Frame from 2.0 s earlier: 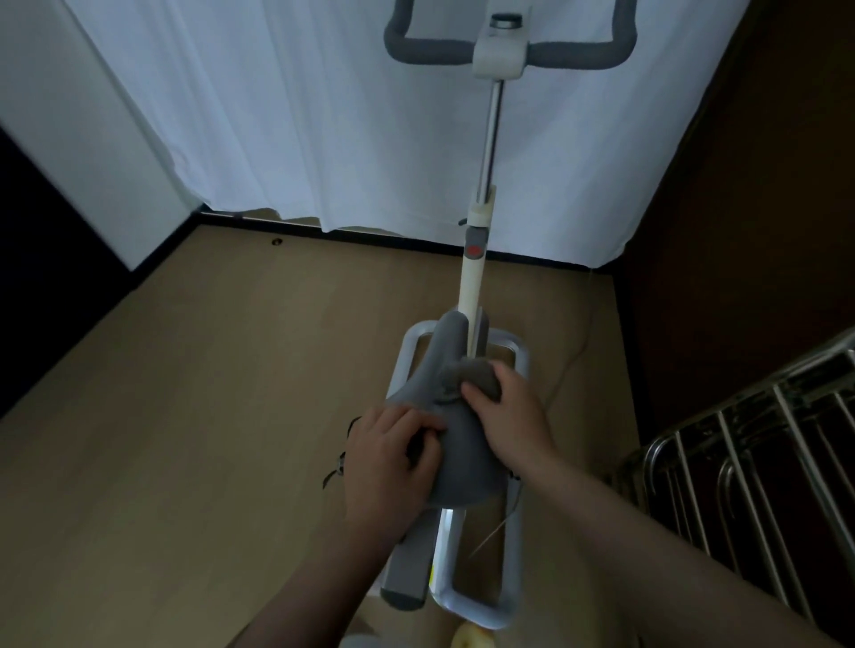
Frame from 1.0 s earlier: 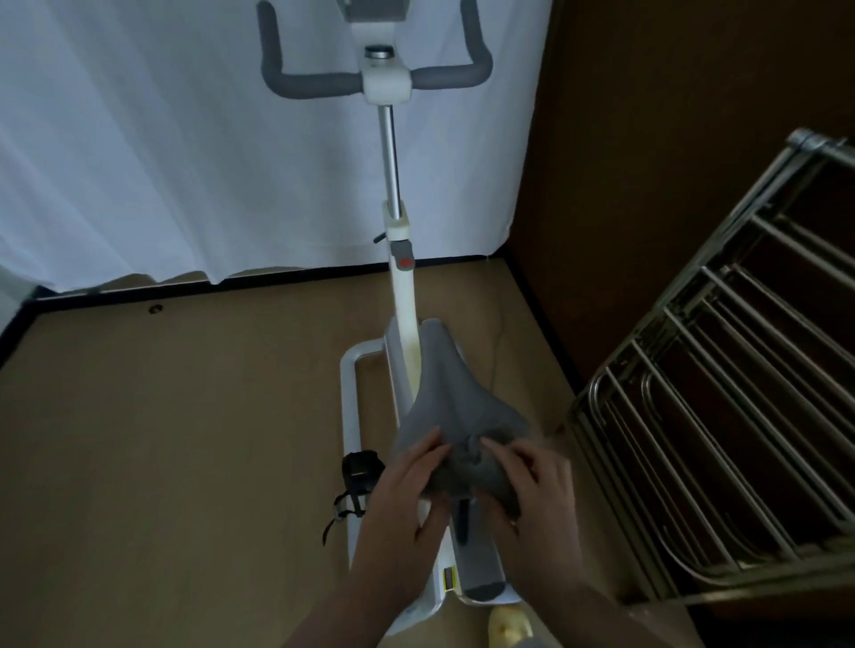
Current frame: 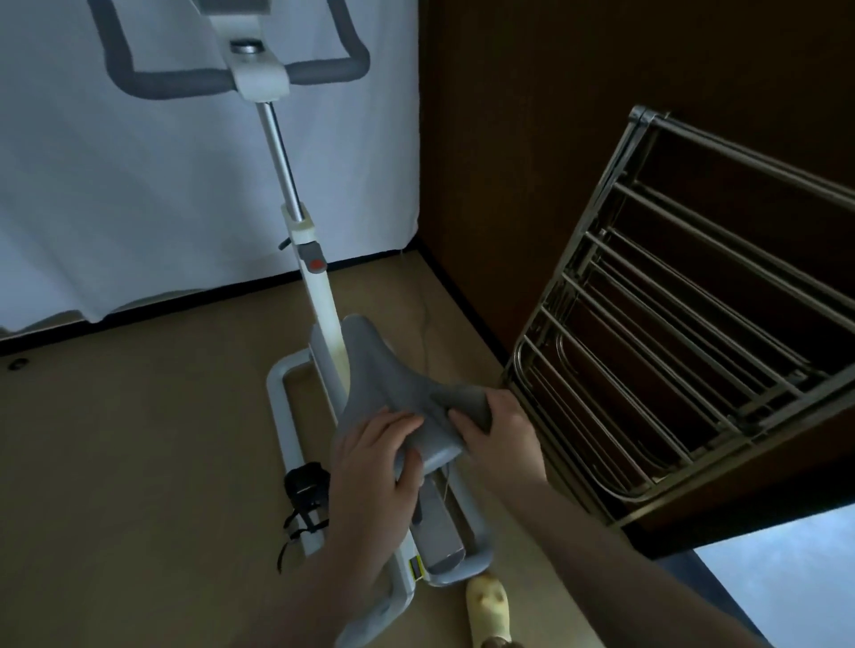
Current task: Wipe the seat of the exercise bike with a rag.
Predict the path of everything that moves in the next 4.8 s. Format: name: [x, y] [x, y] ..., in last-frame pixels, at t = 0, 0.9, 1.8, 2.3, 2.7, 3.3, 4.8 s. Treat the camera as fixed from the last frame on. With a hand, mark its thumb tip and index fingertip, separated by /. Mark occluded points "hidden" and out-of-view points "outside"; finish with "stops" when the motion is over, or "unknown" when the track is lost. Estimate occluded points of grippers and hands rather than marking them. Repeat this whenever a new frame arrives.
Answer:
small gray rag: [462, 404] [429, 373] [433, 374] [441, 425] [417, 420] [358, 457] [334, 478]
left hand: [414, 442]/[421, 417] [420, 408]/[415, 398] [419, 408]/[413, 398] [404, 462]/[410, 420] [341, 477]/[349, 446] [319, 466]/[336, 448] [379, 493]/[357, 487]
right hand: [455, 408]/[469, 401] [420, 382]/[410, 363] [426, 383]/[417, 364] [439, 442]/[430, 406] [420, 442]/[423, 406] [368, 477]/[365, 439] [347, 479]/[327, 501]

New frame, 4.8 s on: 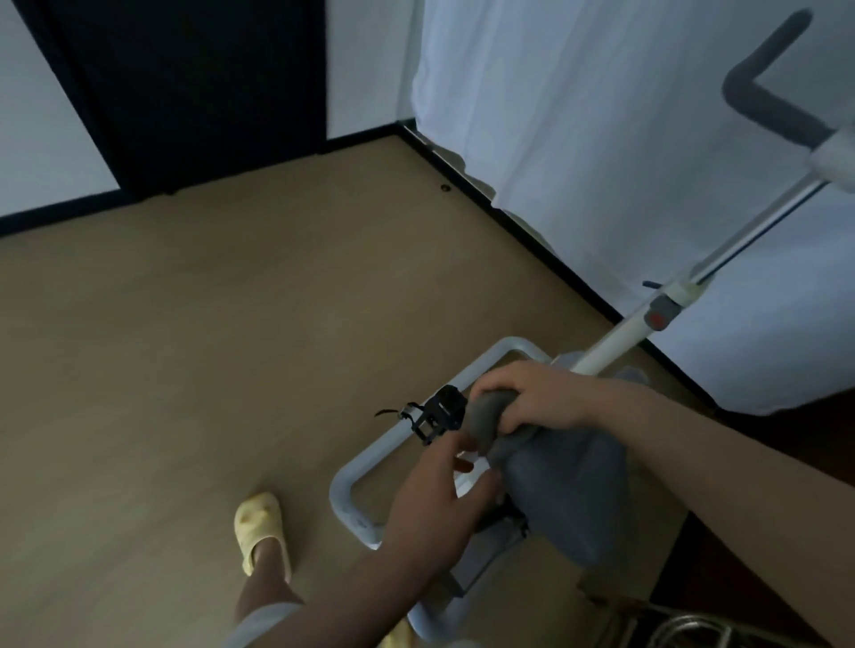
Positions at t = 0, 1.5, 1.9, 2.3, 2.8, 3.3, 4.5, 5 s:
small gray rag: [492, 420] [546, 479] [540, 482] [586, 548] [517, 501] [483, 471] [562, 535] [652, 554]
left hand: [500, 469]/[491, 445] [487, 425]/[528, 425] [477, 431]/[526, 441] [508, 438]/[547, 445] [515, 431]/[550, 443] [505, 419]/[544, 440] [560, 451]/[577, 468] [559, 456]/[582, 468]
right hand: [496, 432]/[470, 421] [518, 483]/[574, 474] [517, 481]/[565, 488] [548, 527]/[572, 562] [514, 470]/[517, 504] [496, 450]/[484, 468] [568, 517]/[555, 553] [638, 545]/[659, 561]

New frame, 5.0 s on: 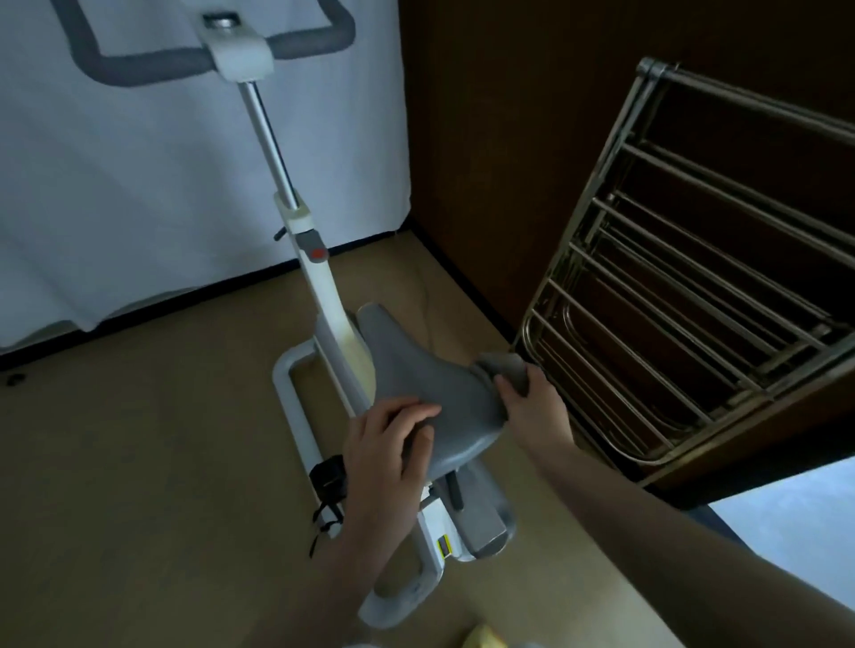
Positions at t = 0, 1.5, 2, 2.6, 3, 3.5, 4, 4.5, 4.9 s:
small gray rag: [502, 370] [385, 330] [423, 386] [452, 346] [441, 349] [392, 314] [423, 354] [436, 378] [427, 391]
left hand: [425, 424]/[438, 406] [386, 384]/[370, 370] [394, 409]/[392, 389] [423, 372]/[415, 349] [432, 371]/[418, 357] [412, 386]/[399, 364] [408, 387]/[405, 368] [396, 390]/[398, 373] [402, 407]/[393, 379]
right hand: [496, 378]/[507, 365] [384, 339]/[378, 316] [424, 400]/[413, 379] [447, 353]/[448, 361] [436, 347]/[432, 356] [397, 317]/[391, 323] [430, 359]/[410, 332] [445, 379]/[426, 342] [436, 395]/[420, 357]

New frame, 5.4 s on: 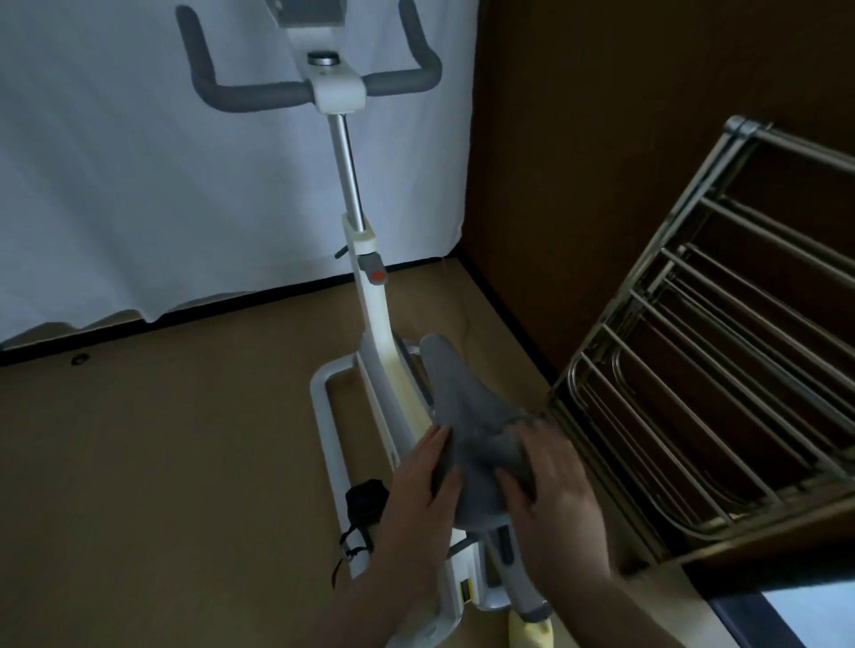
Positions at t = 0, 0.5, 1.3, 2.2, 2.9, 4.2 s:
small gray rag: [500, 452] [525, 436] [575, 478] [512, 414] [472, 380] [421, 407]
left hand: [458, 463]/[450, 422] [454, 471]/[451, 427] [508, 429]/[522, 406] [489, 426]/[493, 395] [481, 429]/[464, 408] [448, 450]/[447, 439]
right hand: [503, 470]/[514, 432] [529, 466]/[547, 430] [562, 491]/[562, 494] [518, 420]/[523, 397] [482, 381]/[468, 370] [419, 416]/[406, 407]

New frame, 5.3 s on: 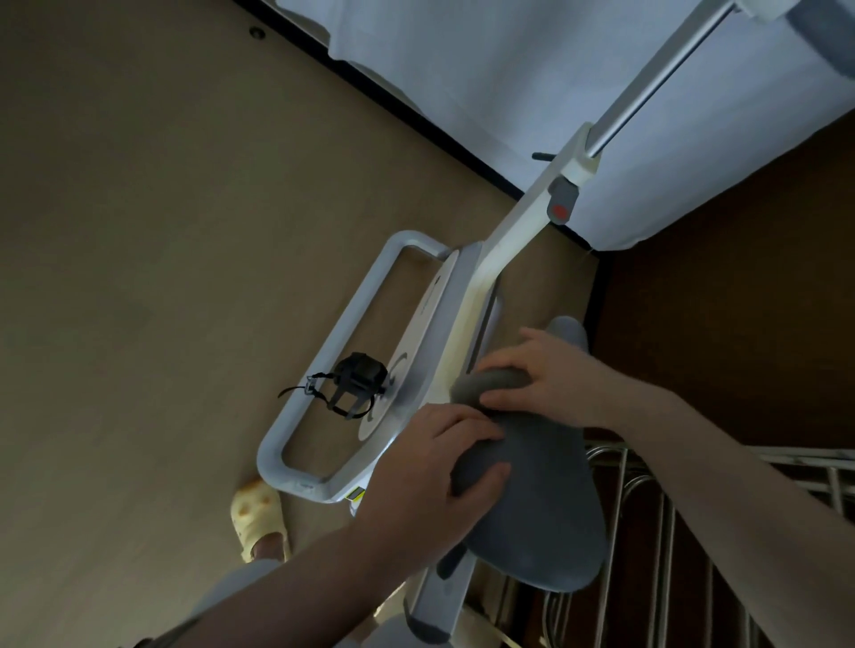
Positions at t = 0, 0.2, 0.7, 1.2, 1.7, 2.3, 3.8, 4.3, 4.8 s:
small gray rag: [486, 387] [490, 389] [530, 371] [564, 316] [568, 293] [588, 328] [541, 395] [570, 434] [568, 304]
left hand: [508, 467]/[507, 435] [492, 469]/[486, 439] [495, 462]/[501, 437] [571, 413]/[572, 367] [568, 410]/[552, 371] [566, 415]/[547, 372] [515, 435]/[523, 426] [544, 451]/[541, 442] [536, 445]/[543, 443]
right hand: [476, 395]/[463, 369] [483, 396]/[464, 363] [540, 385]/[527, 350] [571, 323]/[563, 301] [574, 299]/[568, 276] [591, 337]/[594, 309] [548, 408]/[544, 365] [578, 446]/[573, 404] [567, 316]/[567, 304]

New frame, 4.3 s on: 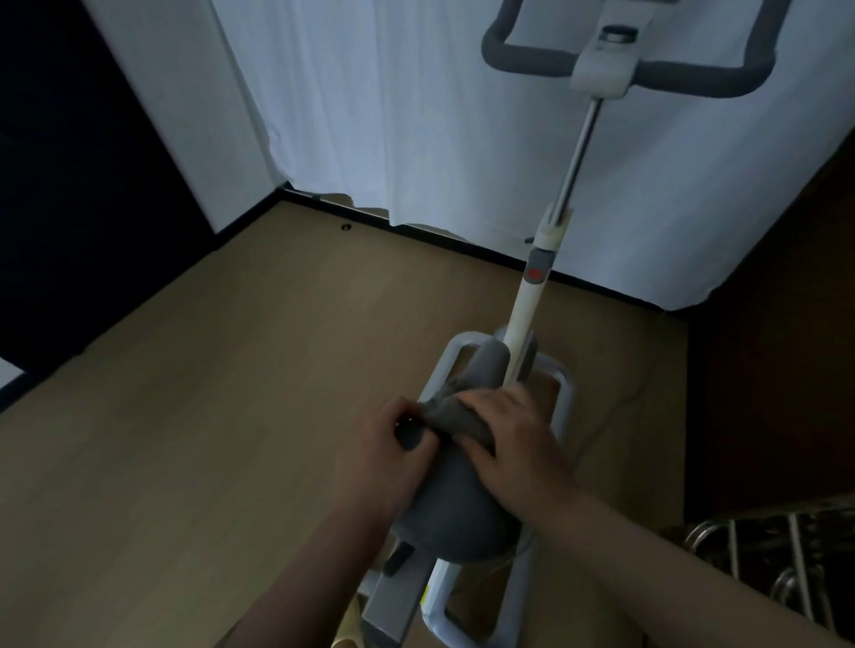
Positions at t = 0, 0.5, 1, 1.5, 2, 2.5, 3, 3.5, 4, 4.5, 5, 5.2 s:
small gray rag: [456, 417] [482, 328] [513, 356] [510, 370] [478, 329] [452, 338] [496, 417] [469, 467] [456, 419] [368, 467] [372, 439] [358, 463]
left hand: [431, 432]/[429, 425] [427, 429]/[429, 424] [432, 432]/[438, 411] [438, 427]/[435, 415] [436, 426]/[438, 412] [439, 428]/[437, 413] [436, 421]/[433, 415] [414, 410]/[425, 415] [398, 442]/[416, 436] [358, 424]/[391, 434] [363, 412]/[388, 419] [356, 415]/[375, 434]
right hand: [460, 424]/[459, 393] [480, 337]/[485, 330] [500, 360]/[504, 353] [501, 372]/[517, 375] [471, 337]/[481, 326] [451, 339]/[465, 340] [485, 420]/[505, 413] [459, 477]/[483, 428] [450, 420]/[474, 386] [362, 485]/[387, 442] [356, 458]/[387, 421] [354, 485]/[382, 445]

